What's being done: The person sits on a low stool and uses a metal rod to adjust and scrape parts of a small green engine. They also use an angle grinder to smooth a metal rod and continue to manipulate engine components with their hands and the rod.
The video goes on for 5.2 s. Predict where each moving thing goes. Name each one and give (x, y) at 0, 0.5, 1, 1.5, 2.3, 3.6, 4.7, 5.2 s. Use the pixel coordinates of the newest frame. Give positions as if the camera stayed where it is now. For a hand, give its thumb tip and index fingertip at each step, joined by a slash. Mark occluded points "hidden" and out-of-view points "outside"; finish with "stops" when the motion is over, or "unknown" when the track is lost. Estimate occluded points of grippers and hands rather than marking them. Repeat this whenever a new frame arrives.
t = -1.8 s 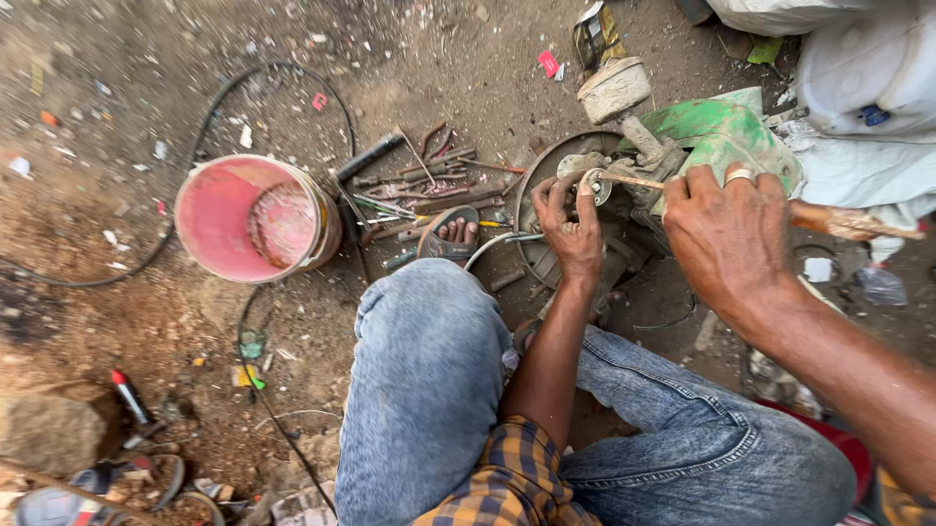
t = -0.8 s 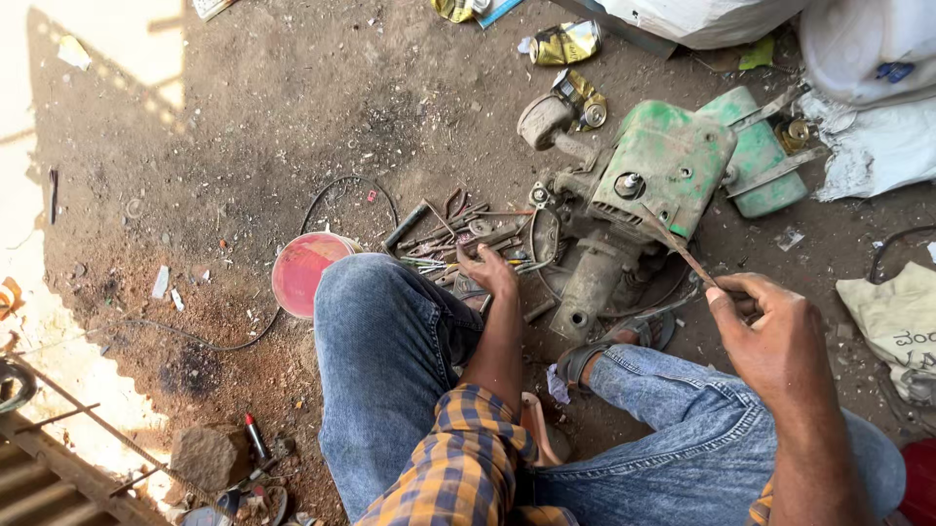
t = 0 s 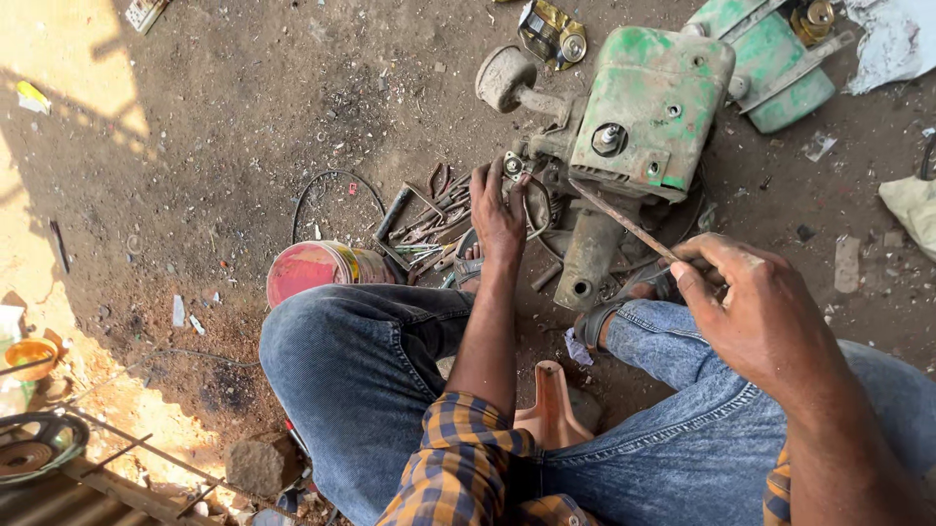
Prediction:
small metal fuel valve: (513, 165) (506, 165) (510, 160) (510, 160) (510, 160) (480, 160) (500, 170) (505, 170)
thin grey fuel hose: (544, 226) (544, 226) (545, 263) (551, 263) (557, 241) (524, 217) stops
left hand: (520, 183)/(500, 156) (529, 170)/(500, 166) (536, 169)/(524, 168) (540, 177)/(523, 184) (549, 191)/(556, 201) (462, 143)/(482, 162) (470, 156)/(491, 167) (456, 179)/(497, 166)
right hand: (677, 266)/(679, 251) (685, 269)/(690, 256) (688, 268)/(694, 257) (681, 269)/(687, 258) (681, 271)/(690, 261) (680, 280)/(693, 277) (669, 280)/(676, 272) (665, 274)/(673, 266)

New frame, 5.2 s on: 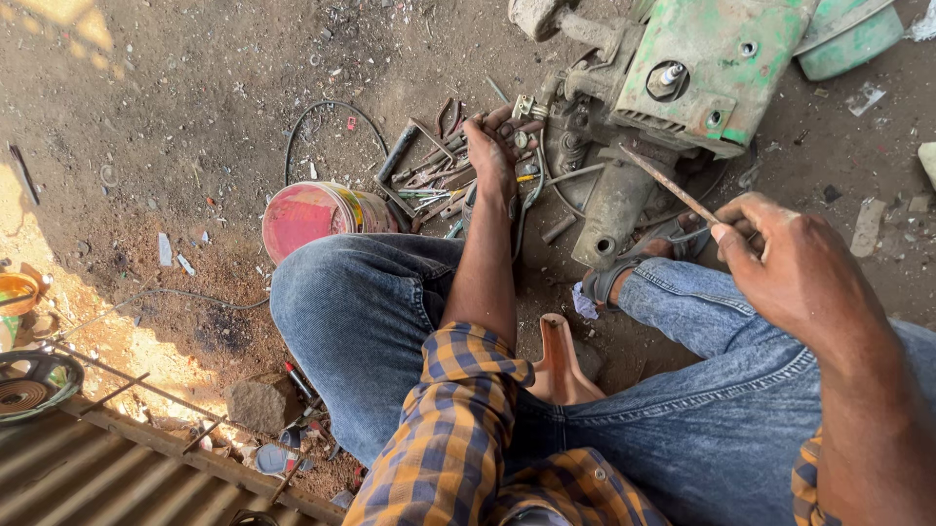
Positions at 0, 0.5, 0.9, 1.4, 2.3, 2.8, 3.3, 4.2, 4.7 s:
small metal fuel valve: (526, 110) (541, 90) (538, 113) (537, 107) (511, 94) (528, 109) (520, 95) (531, 109) (507, 110)
left hand: (472, 118)/(517, 104) (530, 94)/(516, 95) (520, 106)/(547, 115) (550, 105)/(547, 147) (526, 85)/(498, 83) (518, 115)/(550, 129) (509, 89)/(520, 116) (501, 115)/(531, 127) (493, 98)/(526, 116)
right hand: (717, 230)/(723, 222) (715, 229)/(721, 218) (727, 229)/(730, 221) (723, 229)/(727, 221) (738, 249)/(744, 241) (740, 238)/(745, 222) (727, 233)/(733, 221) (724, 230)/(729, 215) (732, 228)/(737, 216)

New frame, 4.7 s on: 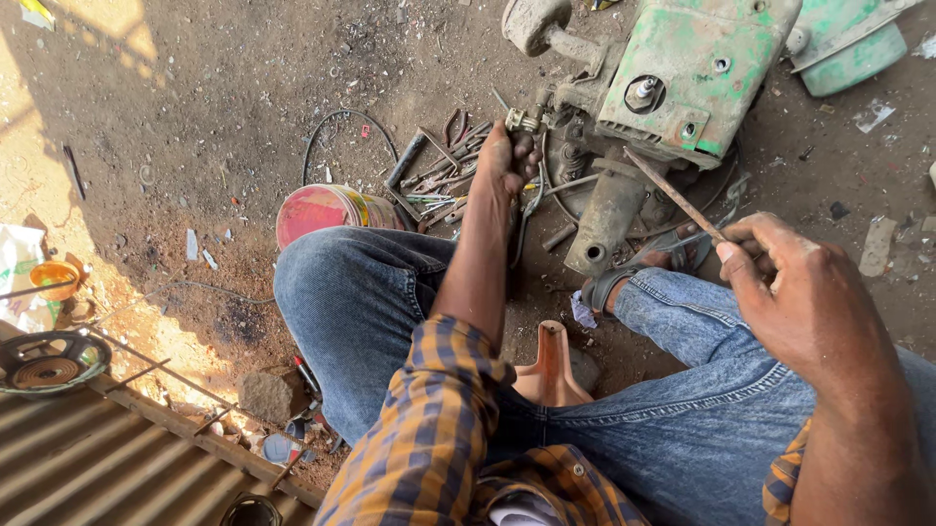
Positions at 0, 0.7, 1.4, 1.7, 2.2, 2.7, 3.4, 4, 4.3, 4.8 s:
rusty screwdriver-like metal rod: (696, 216) (698, 218) (700, 216) (702, 211) (702, 217) (702, 211) (711, 213) (728, 223) (726, 225) (864, 186)
small metal fuel valve: (519, 121) (551, 132) (533, 130) (545, 126) (550, 134) (531, 124) (496, 162) (495, 173) (493, 158) (508, 4)
left hand: (506, 110)/(537, 128) (543, 136)/(530, 138) (539, 137)/(513, 130) (508, 116)/(543, 147) (527, 123)/(542, 137) (501, 131)/(515, 134) (505, 158)/(500, 150) (505, 188)/(486, 175) (498, 168)/(486, 162) outside
right hand: (724, 251)/(730, 240) (726, 250)/(732, 242) (727, 249)/(730, 242) (727, 246)/(728, 237) (722, 247)/(724, 241) (729, 245)/(731, 237) (733, 244)/(735, 237) (753, 258)/(758, 247) (748, 258)/(753, 249) (809, 236)/(803, 218)

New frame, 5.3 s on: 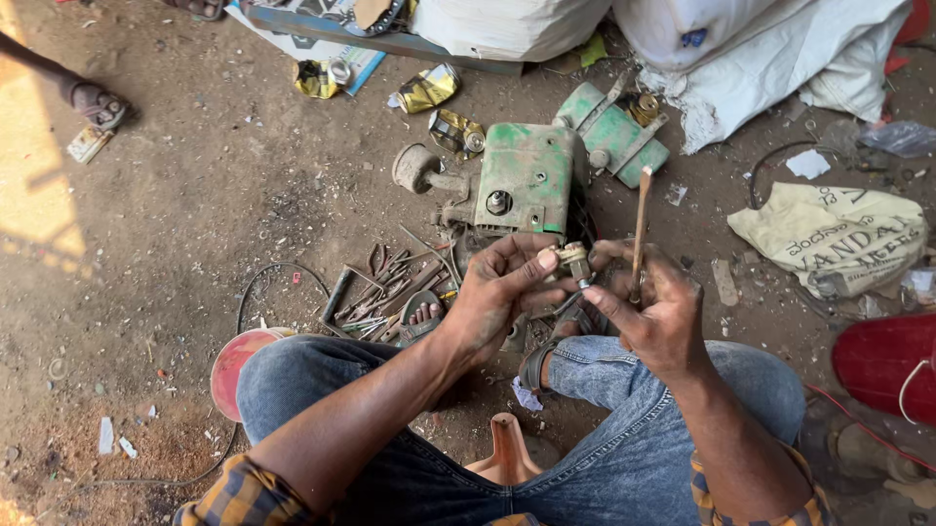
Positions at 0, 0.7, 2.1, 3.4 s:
rusty screwdriver-like metal rod: (639, 248) (643, 258) (656, 259) (705, 227)
left hand: (548, 259)/(555, 248) (571, 281)/(557, 276) (565, 270)/(579, 269) (643, 388)/(672, 357)
right hand: (597, 295)/(607, 253) (603, 283)/(609, 261) (610, 278)/(614, 260) (724, 243)/(711, 236)

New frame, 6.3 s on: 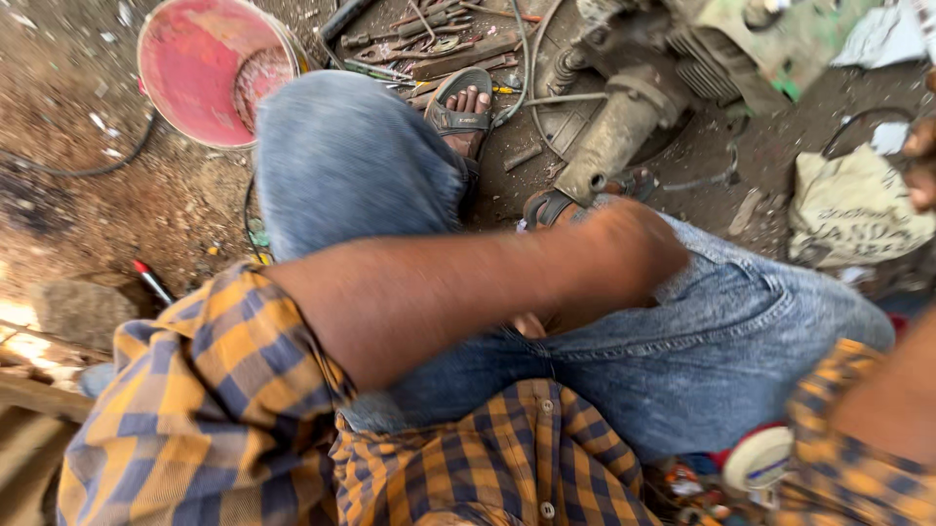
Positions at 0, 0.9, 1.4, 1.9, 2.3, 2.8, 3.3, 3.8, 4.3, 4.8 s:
rusty screwdriver-like metal rod: hidden hidden hidden hidden hidden hidden (893, 95) (898, 71) (880, 65) (870, 60)
left hand: (640, 284)/(657, 276) (585, 50)/outside (590, 48)/outside (586, 60)/(573, 50) (595, 51)/(586, 51) (595, 57)/(593, 60) (521, 57)/(536, 83) (521, 44)/(490, 36) (574, 14)/(592, 50) (578, 24)/(593, 50)

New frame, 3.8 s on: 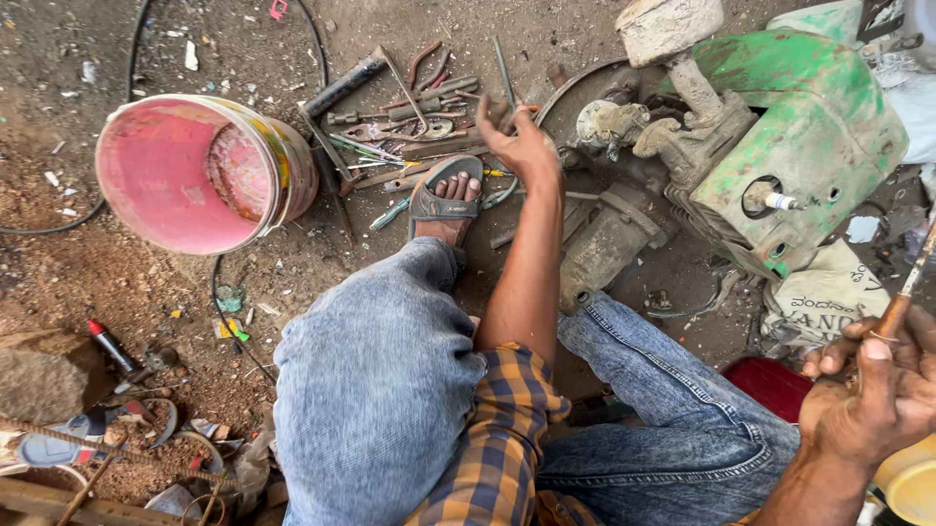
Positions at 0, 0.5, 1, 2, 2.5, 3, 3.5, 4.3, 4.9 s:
rusty screwdriver-like metal rod: (910, 285) (892, 265) (883, 254) (884, 241) (883, 238) outside (835, 244) (864, 241) (888, 279)
left hand: (518, 115)/(485, 99) (580, 94)/(593, 126) (582, 107)/(594, 131) (574, 104)/(579, 117) (573, 105)/(567, 127) (575, 105)/(569, 129) (563, 104)/(563, 125) (572, 85)/(604, 102) (575, 82)/(606, 99)
right hand: (864, 347)/(890, 322) (853, 340)/(875, 315) (843, 333)/(869, 313) (845, 332)/(868, 315) (843, 329)/(867, 312) (886, 337)/(897, 318) (817, 315)/(828, 301) (817, 316)/(837, 298) (826, 316)/(836, 304)

